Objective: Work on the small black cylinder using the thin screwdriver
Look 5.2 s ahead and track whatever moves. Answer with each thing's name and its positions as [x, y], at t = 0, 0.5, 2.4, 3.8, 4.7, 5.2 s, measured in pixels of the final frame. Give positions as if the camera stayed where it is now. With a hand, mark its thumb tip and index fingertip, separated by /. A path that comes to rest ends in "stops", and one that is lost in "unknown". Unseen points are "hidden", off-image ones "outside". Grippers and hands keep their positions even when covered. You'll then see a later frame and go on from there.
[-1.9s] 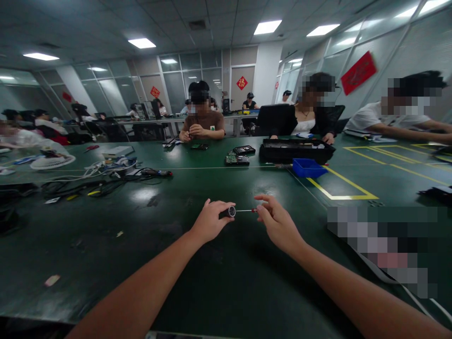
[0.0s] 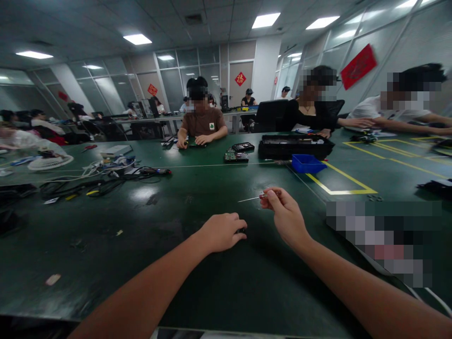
small black cylinder with silver rim: [229, 212] [232, 220] hidden [51, 227] [229, 209] [227, 210]
thin screwdriver with red handle: [256, 198] [255, 200] [253, 201] [253, 202] [255, 211] [250, 204]
left hand: [246, 238]/[247, 230] [243, 224]/[243, 221] unknown
right hand: [268, 191]/[263, 193] [267, 192]/[262, 194] [263, 193]/[259, 196] [262, 193]/[257, 198] [264, 195]/[259, 201] [259, 199]/[253, 199]

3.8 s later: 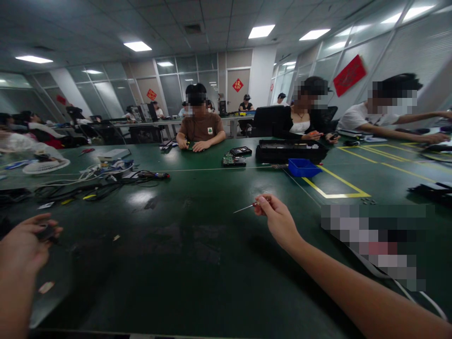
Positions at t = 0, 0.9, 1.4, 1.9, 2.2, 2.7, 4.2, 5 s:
small black cylinder with silver rim: [47, 233] [227, 213] [225, 214] stops
left hand: [56, 227]/[55, 217] [232, 220]/[236, 207] [230, 220]/[234, 207] [229, 220]/[232, 206] [230, 219]/[233, 206] [229, 219]/[232, 206] [230, 220]/[233, 207] [229, 217]/[230, 204]
right hand: [259, 197]/[255, 201] [261, 199]/[256, 205] [256, 203]/[251, 202] [252, 208]/[247, 208] [256, 204]/[249, 197] [255, 205]/[247, 211] [254, 206]/[249, 207] [251, 203]/[250, 205]

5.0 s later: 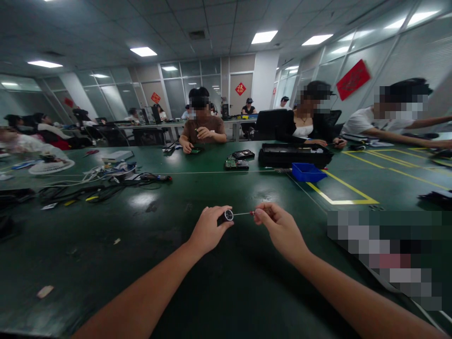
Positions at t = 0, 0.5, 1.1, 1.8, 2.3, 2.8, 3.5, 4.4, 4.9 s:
right hand: [255, 209]/[254, 211] [263, 203]/[258, 207] [257, 209]/[254, 211] [257, 209]/[251, 213] [258, 207]/[252, 212] [259, 208]/[254, 203] [258, 209]/[252, 210] [260, 208]/[252, 209] [265, 201]/[261, 207]

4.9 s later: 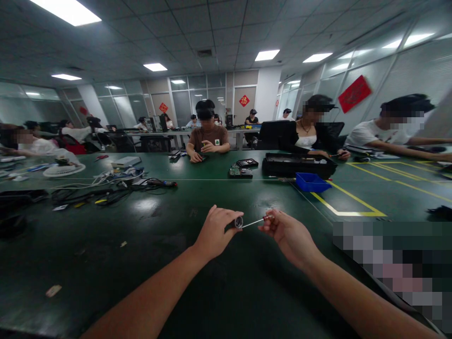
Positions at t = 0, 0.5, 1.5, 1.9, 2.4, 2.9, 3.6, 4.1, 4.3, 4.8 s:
right hand: [270, 209]/[266, 214] [267, 210]/[262, 213] [265, 215]/[257, 216] [265, 214]/[257, 220] [264, 214]/[261, 214] [271, 209]/[266, 213] [262, 215]/[258, 218] [270, 212]/[265, 216] [266, 214]/[262, 218] [267, 215]/[264, 219]

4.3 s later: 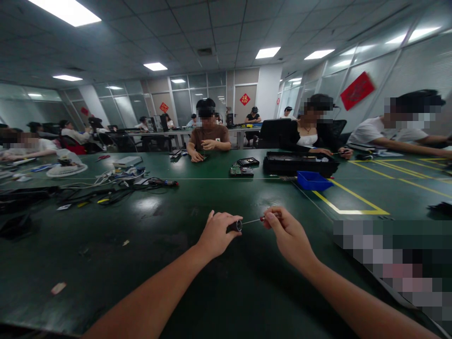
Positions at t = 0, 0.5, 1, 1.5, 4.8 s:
small black cylinder with silver rim: [236, 226] [235, 226] [230, 218] hidden hidden
left hand: [239, 233]/[244, 218] [240, 233]/[241, 220] [235, 223]/[235, 215] [240, 237]/[241, 233] unknown

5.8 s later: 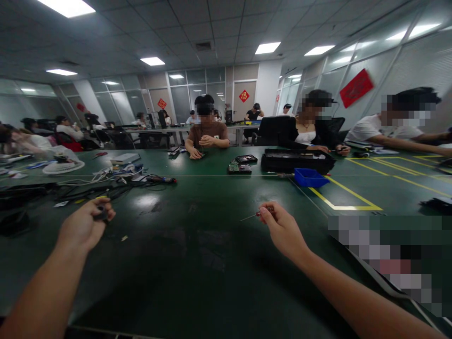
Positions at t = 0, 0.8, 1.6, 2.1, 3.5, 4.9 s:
small black cylinder with silver rim: [102, 215] [230, 215] [230, 219] [231, 220] [231, 219] [227, 213]
thin screwdriver with red handle: [255, 216] [253, 226] [254, 215] stops
left hand: [105, 211]/[106, 202] [233, 221]/[237, 213] [235, 226]/[238, 213] [236, 226]/[239, 213] [234, 225]/[239, 212] [229, 219]/[231, 207]
right hand: [261, 208]/[258, 211] [256, 214]/[255, 221] [263, 213]/[259, 209] [259, 213]/[256, 211] [267, 203]/[262, 209] [262, 210]/[258, 212]

